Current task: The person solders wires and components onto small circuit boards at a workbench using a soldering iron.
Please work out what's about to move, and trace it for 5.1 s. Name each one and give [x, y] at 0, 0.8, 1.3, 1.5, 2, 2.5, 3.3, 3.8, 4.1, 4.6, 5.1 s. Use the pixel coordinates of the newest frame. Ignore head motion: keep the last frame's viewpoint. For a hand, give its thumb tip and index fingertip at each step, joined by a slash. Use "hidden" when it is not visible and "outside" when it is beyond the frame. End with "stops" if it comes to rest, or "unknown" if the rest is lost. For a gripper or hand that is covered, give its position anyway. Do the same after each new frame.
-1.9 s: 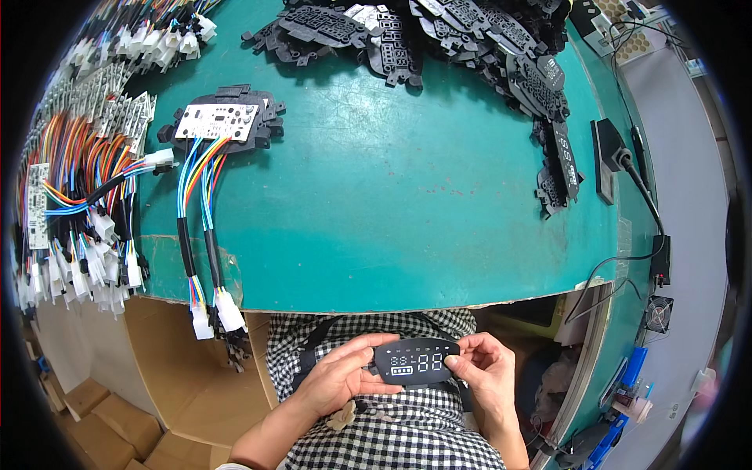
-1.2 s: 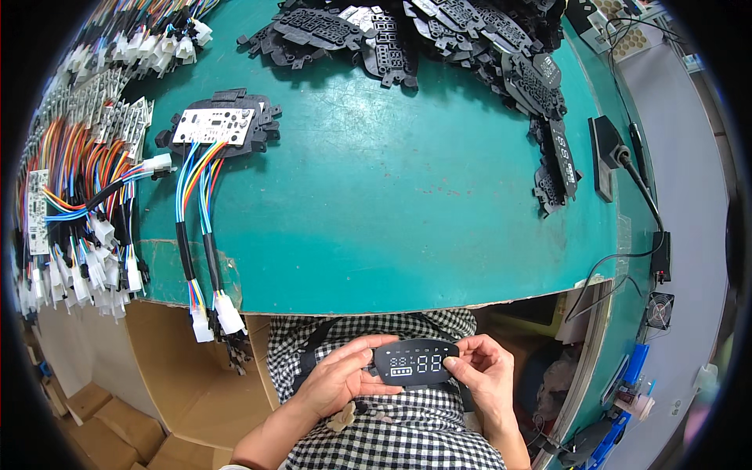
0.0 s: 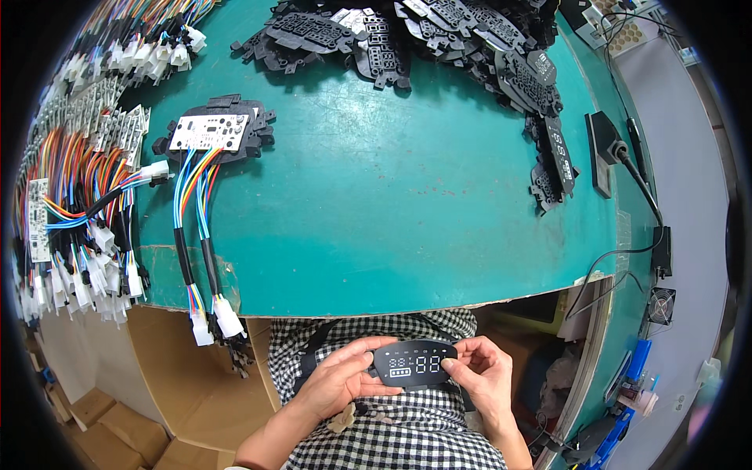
left hand: [372, 355]/[393, 343] [383, 368]/[389, 343] [380, 367]/[385, 343] [380, 367]/[385, 343] [379, 368]/[384, 340] [375, 365]/[379, 339] [373, 361]/[375, 340] [375, 361]/[377, 339] [376, 360]/[378, 341] [379, 361]/[381, 340] [388, 374]/[382, 340]
right hand: [446, 363]/[453, 351] [443, 364]/[451, 352] [439, 366]/[448, 350] [438, 365]/[448, 349] [435, 363]/[448, 343] [464, 342]/[456, 326] [424, 379]/[436, 325] [429, 373]/[436, 333] [432, 370]/[438, 336] [437, 353]/[440, 338] [442, 341]/[444, 342]

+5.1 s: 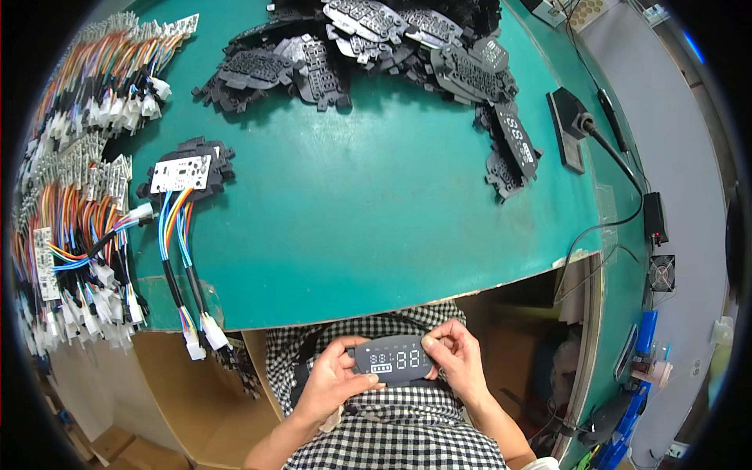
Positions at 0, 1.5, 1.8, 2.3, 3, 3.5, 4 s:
black plastic display panel: [394, 360] [402, 366] [400, 366] [408, 365] [403, 375] [423, 351] [427, 363]
left hand: [375, 376]/[368, 344] [374, 390]/[370, 389] [368, 385]/[366, 385] [381, 382]/[375, 370] [386, 387]/[385, 367] [392, 383]/[396, 359] [380, 381]/[381, 338]
right hand: [426, 339]/[429, 340] [447, 372]/[442, 325] [445, 377]/[443, 330] [446, 359]/[437, 341] [431, 352]/[439, 350] [433, 387]/[432, 355] [444, 358]/[441, 332]

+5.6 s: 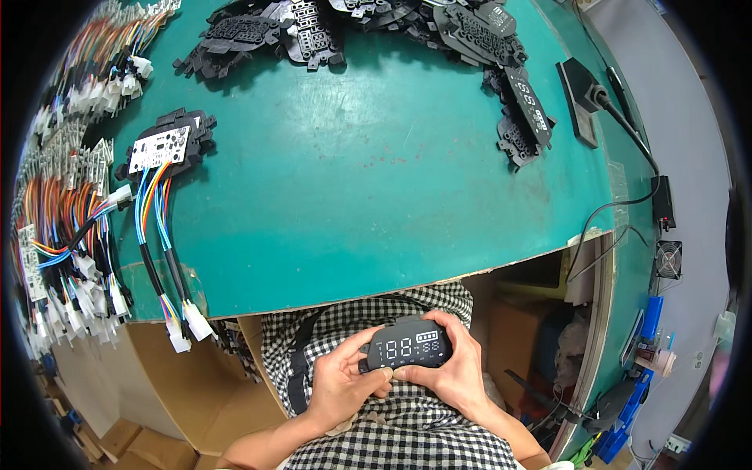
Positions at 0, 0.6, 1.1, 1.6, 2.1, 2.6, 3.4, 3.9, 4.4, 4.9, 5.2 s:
black plastic display panel: [409, 345] [408, 341] [408, 341] [405, 338] [410, 339] [409, 341] [415, 340] [414, 342] [412, 359] [417, 334] [408, 318]
left hand: [388, 372]/[381, 329] [386, 352]/[384, 333] [383, 342]/[381, 333] [381, 338]/[382, 329] [367, 329]/[381, 324] [365, 329]/[383, 328] [378, 342]/[379, 327] [384, 350]/[383, 317] [396, 359]/[391, 343] [413, 387]/[366, 310] [416, 356]/[400, 295]
right hand: [401, 370]/[428, 321] [401, 366]/[430, 318] [409, 355]/[428, 320] [438, 329]/[429, 315] [420, 339]/[434, 311] [439, 318]/[436, 316] [444, 328]/[442, 328] [436, 331]/[424, 336] [435, 341]/[416, 344] [448, 325]/[445, 329] [444, 317]/[436, 319]

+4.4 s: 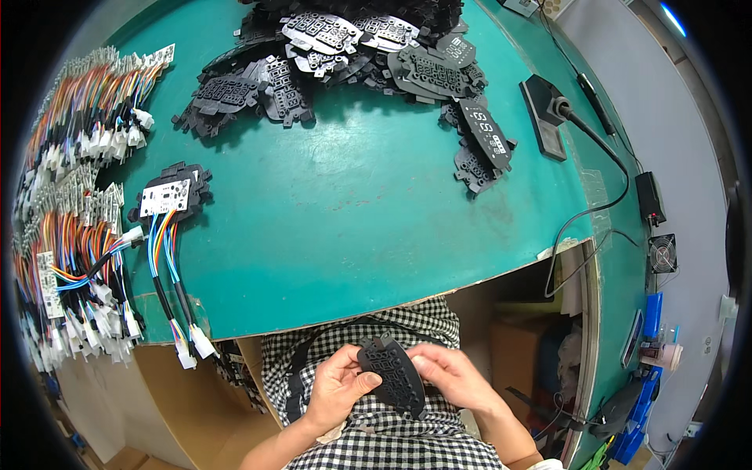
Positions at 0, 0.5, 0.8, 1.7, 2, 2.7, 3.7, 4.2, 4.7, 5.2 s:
black plastic display panel: [392, 375] [387, 349] [372, 331] [366, 325] [368, 321] [342, 237] stops
black soldering iron: [572, 117] [572, 117] [572, 117] [572, 117] [572, 117] [572, 117] [566, 162] [460, 144] [425, 144] [431, 189]
white circuit board with colored wires: [51, 284] [51, 284] [51, 284] [51, 284] [51, 284] [51, 284] [55, 267] [55, 281] hidden [361, 316]
left hand: [378, 375]/[374, 362] [389, 397]/[345, 330] [391, 370]/[368, 315] [376, 361]/[363, 305] [391, 358]/[381, 306] [343, 276]/[348, 223] [69, 301]/[48, 294] [68, 309]/[49, 302] unknown
right hand: [415, 358]/[398, 363] [419, 341]/[417, 345] [407, 332]/[403, 335] [412, 324]/[404, 328] [418, 321]/[417, 325] [580, 145]/[577, 142] [601, 171]/[581, 156] [493, 128]/[469, 133] [448, 140]/[434, 132] [426, 182]/[430, 176]

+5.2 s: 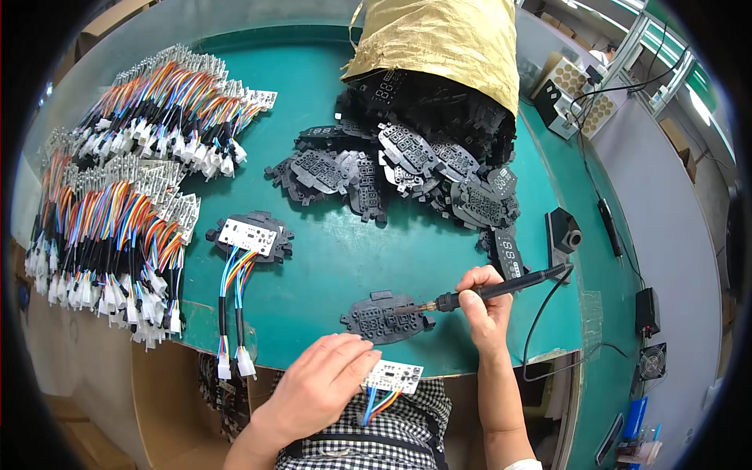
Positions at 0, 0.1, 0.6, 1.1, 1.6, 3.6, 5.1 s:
black soldering iron: [463, 298] [461, 301] [472, 298] [466, 302] [462, 303] [485, 285] [485, 315]
white circuit board with colored wires: [392, 376] [392, 373] [384, 365] [383, 368] [384, 367] [390, 319] [386, 321]
left hand: [351, 379]/[371, 354] [355, 381]/[374, 353] [349, 377]/[371, 346] [346, 377]/[369, 347] [345, 378]/[371, 348] [359, 339]/[375, 319] [389, 362]/[395, 334]
right hand: [460, 292]/[464, 288] [457, 297]/[464, 291] [470, 297]/[477, 287] [465, 298]/[475, 289] [458, 298]/[470, 291] [495, 275]/[499, 274] [489, 311]/[497, 306]

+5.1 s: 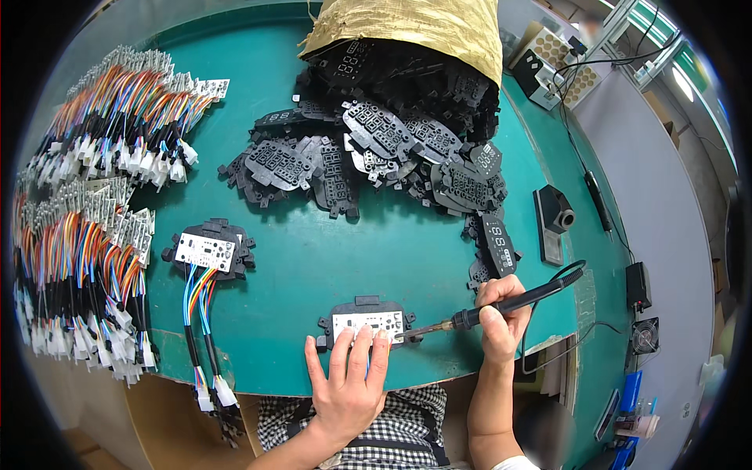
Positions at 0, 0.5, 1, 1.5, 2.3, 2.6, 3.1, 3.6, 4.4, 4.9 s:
black soldering iron: [477, 315] [476, 316] [475, 313] [473, 313] [482, 304] [464, 292] stops
right hand: [481, 311]/[490, 304] [480, 309]/[489, 302] [479, 308]/[486, 301] [477, 307]/[485, 300] [490, 295]/[498, 287] [468, 282]/[479, 274] [468, 284]/[477, 275] stops

